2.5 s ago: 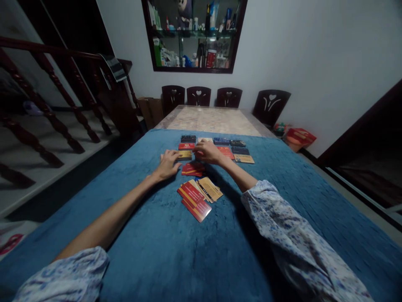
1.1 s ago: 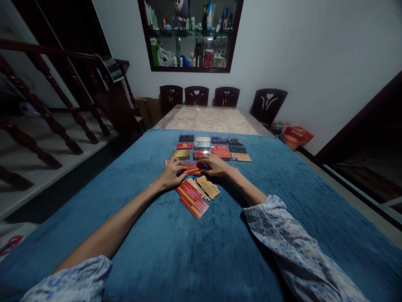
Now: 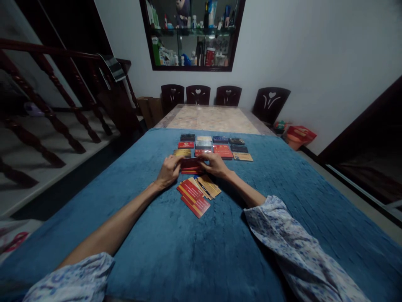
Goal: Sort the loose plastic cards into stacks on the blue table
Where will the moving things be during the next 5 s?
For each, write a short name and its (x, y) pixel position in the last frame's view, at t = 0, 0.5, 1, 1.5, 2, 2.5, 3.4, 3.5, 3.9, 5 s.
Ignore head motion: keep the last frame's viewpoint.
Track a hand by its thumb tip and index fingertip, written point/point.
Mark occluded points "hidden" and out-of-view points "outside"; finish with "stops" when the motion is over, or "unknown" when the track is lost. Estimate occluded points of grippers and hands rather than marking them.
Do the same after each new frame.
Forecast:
dark red plastic card: (190, 163) (190, 164) (191, 165) (191, 164) (191, 165) (192, 166) (200, 160) (201, 159) (202, 155) (203, 153)
left hand: (180, 163)/(185, 160) (181, 169)/(186, 160) (183, 171)/(187, 160) (182, 171)/(185, 159) (182, 170)/(185, 161) (183, 171)/(185, 162) (191, 165)/(194, 158) (191, 165)/(194, 158) (194, 160)/(197, 153) (196, 157)/(197, 152)
right hand: (200, 163)/(196, 161) (200, 165)/(193, 158) (199, 170)/(193, 159) (199, 170)/(193, 158) (199, 171)/(194, 161) (199, 170)/(195, 162) (207, 165)/(204, 158) (208, 165)/(205, 158) (210, 160)/(209, 154) (211, 158)/(211, 155)

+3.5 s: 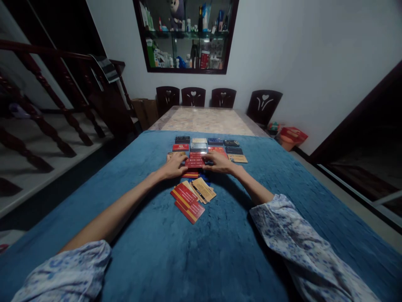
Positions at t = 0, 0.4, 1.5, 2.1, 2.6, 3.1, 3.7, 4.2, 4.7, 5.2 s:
left hand: (186, 168)/(189, 161) (189, 163)/(192, 155) (191, 160)/(193, 155) (191, 159)/(191, 155) (191, 159)/(191, 154) (190, 158)/(191, 152) (183, 167)/(186, 161) (177, 182)/(181, 176) (178, 195)/(187, 191) (174, 193)/(181, 186)
right hand: (203, 168)/(200, 161) (205, 163)/(204, 156) (206, 160)/(206, 157) (206, 160)/(206, 159) (206, 160)/(206, 159) (206, 157)/(204, 152) (205, 161)/(199, 154) (194, 173)/(192, 169) (190, 180)/(186, 178) (185, 189)/(183, 182)

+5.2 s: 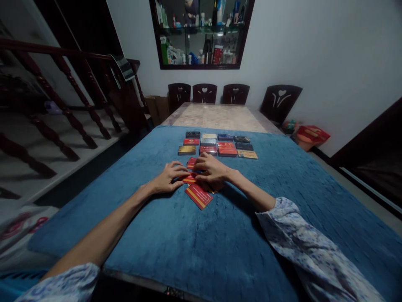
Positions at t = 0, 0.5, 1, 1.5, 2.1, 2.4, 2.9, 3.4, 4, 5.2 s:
bright red card with gold stripe: (190, 178) (189, 178) (188, 174) (186, 168) (185, 167) (185, 167) (186, 165) (187, 166) (189, 167) (200, 164)
left hand: (184, 183)/(191, 177) (184, 181)/(187, 178) (182, 175)/(184, 176) (178, 169)/(181, 169) (176, 171)/(180, 164) (176, 173)/(180, 163) (177, 173)/(181, 160) (179, 174)/(181, 161) (180, 173)/(182, 163) (191, 170)/(193, 161)
right hand: (194, 179)/(193, 174) (195, 185)/(193, 177) (195, 175)/(193, 174) (195, 167)/(191, 167) (197, 168)/(192, 161) (198, 169)/(191, 161) (195, 170)/(192, 160) (197, 172)/(192, 159) (197, 172)/(194, 161) (209, 169)/(205, 160)

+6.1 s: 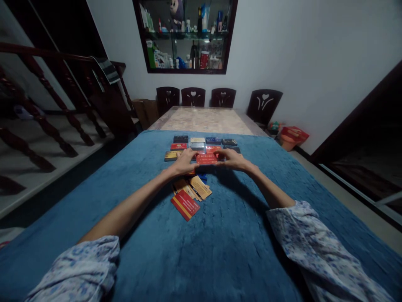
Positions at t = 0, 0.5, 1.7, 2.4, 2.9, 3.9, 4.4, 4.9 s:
bright red card with gold stripe: (207, 159) (213, 153) stops
left hand: (198, 165)/(199, 156) (204, 160)/(206, 152) (207, 158)/(208, 154) (208, 159)/(208, 153) (208, 159)/(207, 153) (205, 156)/(209, 150) (198, 164)/(201, 165) (195, 177)/(195, 179)
right hand: (215, 165)/(211, 156) (221, 159)/(217, 154) stops

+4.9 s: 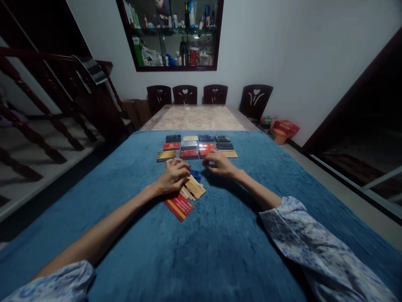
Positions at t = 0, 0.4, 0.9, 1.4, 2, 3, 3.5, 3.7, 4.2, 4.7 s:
gold plastic card: (195, 187) (195, 187) (196, 187) (198, 185) (200, 180) (200, 178) (207, 170) stops
left hand: (189, 177)/(189, 179) (183, 185)/(189, 184) (186, 189)/(194, 185) (192, 190)/(200, 181) (193, 182)/(199, 180) (196, 179)/(200, 178) (196, 171)/(204, 170) (199, 169)/(207, 164) (198, 169)/(205, 164) (199, 172)/(204, 167)
right hand: (205, 164)/(203, 169) (202, 183)/(200, 182) (201, 192)/(197, 189) (199, 195)/(195, 183) (206, 179)/(200, 178) (204, 179)/(204, 179) (213, 166)/(211, 168) (216, 167)/(212, 165) (215, 173)/(214, 164) (214, 174)/(213, 163)

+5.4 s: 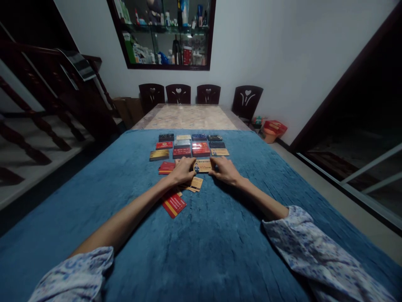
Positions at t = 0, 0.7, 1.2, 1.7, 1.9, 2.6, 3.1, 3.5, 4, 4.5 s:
gold plastic card: (203, 166) (208, 164) (215, 158) (219, 152) stops
left hand: (194, 172)/(196, 167) (200, 171)/(201, 164) (207, 164)/(208, 158) (211, 157)/(211, 154) (213, 156)/(212, 152) (211, 155)/(211, 154) (211, 156)/(211, 154) (210, 156)/(212, 155) (211, 156)/(211, 155) (210, 151)/(211, 149)
right hand: (210, 172)/(208, 162) (217, 171)/(217, 166) (224, 165)/(223, 160) (228, 158)/(227, 155) (229, 156)/(226, 152) (227, 156)/(224, 152) (227, 155)/(223, 152) (227, 156)/(224, 155) (227, 156)/(224, 155) (226, 152)/(223, 147)

